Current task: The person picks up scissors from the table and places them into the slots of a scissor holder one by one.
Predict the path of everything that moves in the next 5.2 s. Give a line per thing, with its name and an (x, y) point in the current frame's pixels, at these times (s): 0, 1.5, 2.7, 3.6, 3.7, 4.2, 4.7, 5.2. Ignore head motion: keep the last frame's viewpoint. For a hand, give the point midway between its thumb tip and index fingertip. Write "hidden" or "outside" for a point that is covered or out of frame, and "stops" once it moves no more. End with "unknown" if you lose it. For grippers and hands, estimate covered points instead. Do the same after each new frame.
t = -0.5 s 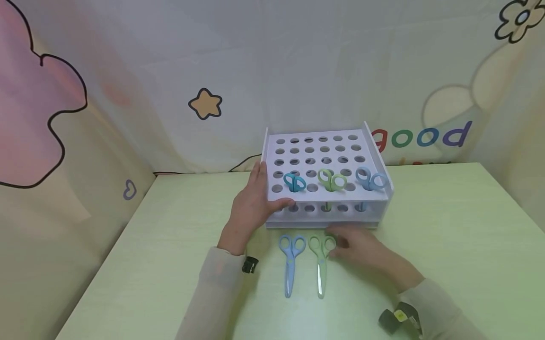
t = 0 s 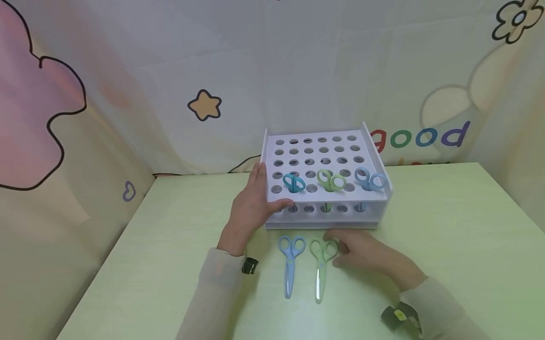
light green scissors: (322, 265) (333, 248) (352, 220) (379, 172) (383, 166) (405, 129) (392, 132) (381, 144)
right hand: (327, 245) (338, 222) (359, 199) (392, 152) (396, 149) (425, 112) (402, 119) (389, 130)

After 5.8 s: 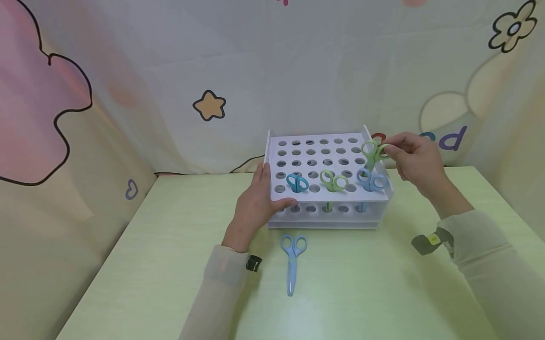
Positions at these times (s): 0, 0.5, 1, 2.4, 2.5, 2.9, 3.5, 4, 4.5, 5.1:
right hand: (378, 148) (373, 160) (369, 164) (380, 153) (379, 155) (376, 167) (366, 186) (347, 198) (326, 208) (313, 226)

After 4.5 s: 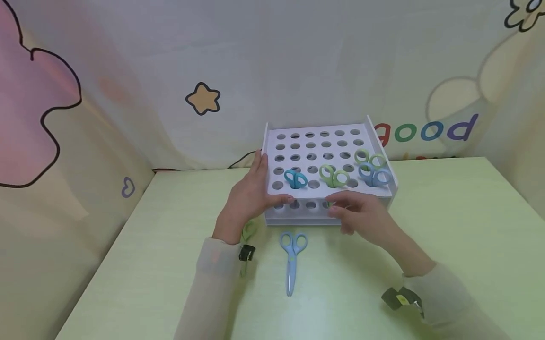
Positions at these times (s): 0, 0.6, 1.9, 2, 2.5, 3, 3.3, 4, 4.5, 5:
light blue scissors: (292, 260) (292, 260) (288, 261) (290, 261) (300, 254) (299, 252) (305, 250) (327, 210) (346, 165) (353, 147)
right hand: (326, 205) (313, 223) (303, 248) (304, 248) (305, 235) (303, 227) (307, 223) (336, 188) (360, 148) (368, 130)

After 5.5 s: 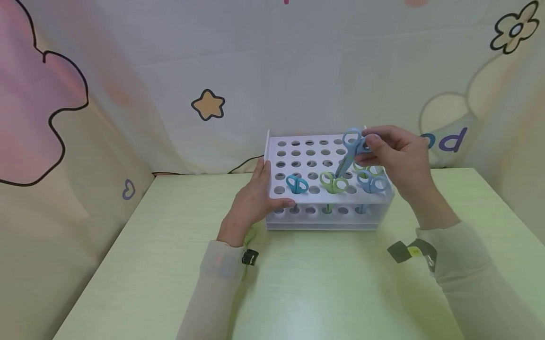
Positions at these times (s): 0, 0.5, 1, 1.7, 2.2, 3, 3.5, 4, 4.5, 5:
light blue scissors: (351, 152) (343, 156) (338, 158) (333, 166) stops
left hand: (283, 180) (283, 180) (283, 180) (284, 180) (284, 180) (282, 180) (281, 180) (269, 189) (249, 205) (240, 225)
right hand: (359, 140) (350, 145) (345, 149) (340, 164) (354, 157) (367, 180) stops

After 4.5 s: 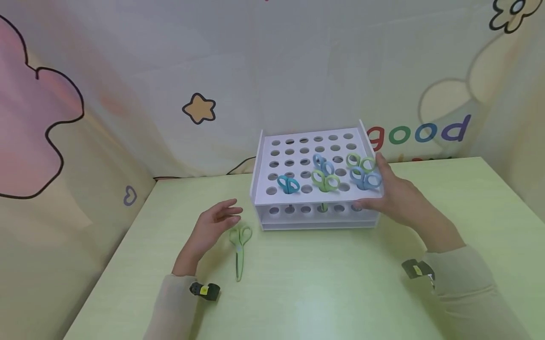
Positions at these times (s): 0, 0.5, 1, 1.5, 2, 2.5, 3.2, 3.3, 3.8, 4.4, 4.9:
light green scissors: (239, 249) (239, 249) (240, 251) (248, 239) (248, 236) (242, 227) (232, 223) (233, 222) (235, 223) (243, 202) (246, 183)
left hand: (244, 207) (238, 226) (241, 235) (242, 234) (240, 232) (238, 219) (230, 209) (230, 208) (233, 205) (236, 185) (236, 171)

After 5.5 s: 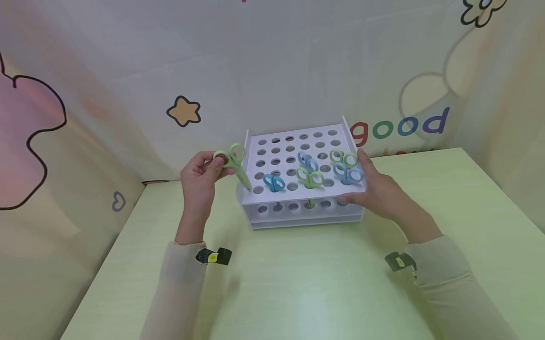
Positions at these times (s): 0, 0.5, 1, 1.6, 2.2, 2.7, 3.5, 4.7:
light green scissors: (236, 165) (248, 154) (254, 152) (268, 153) (268, 151) (268, 151) (270, 164) (273, 169)
left hand: (232, 159) (242, 149) (249, 146) (262, 147) (261, 147) (260, 148) (265, 159) (265, 164)

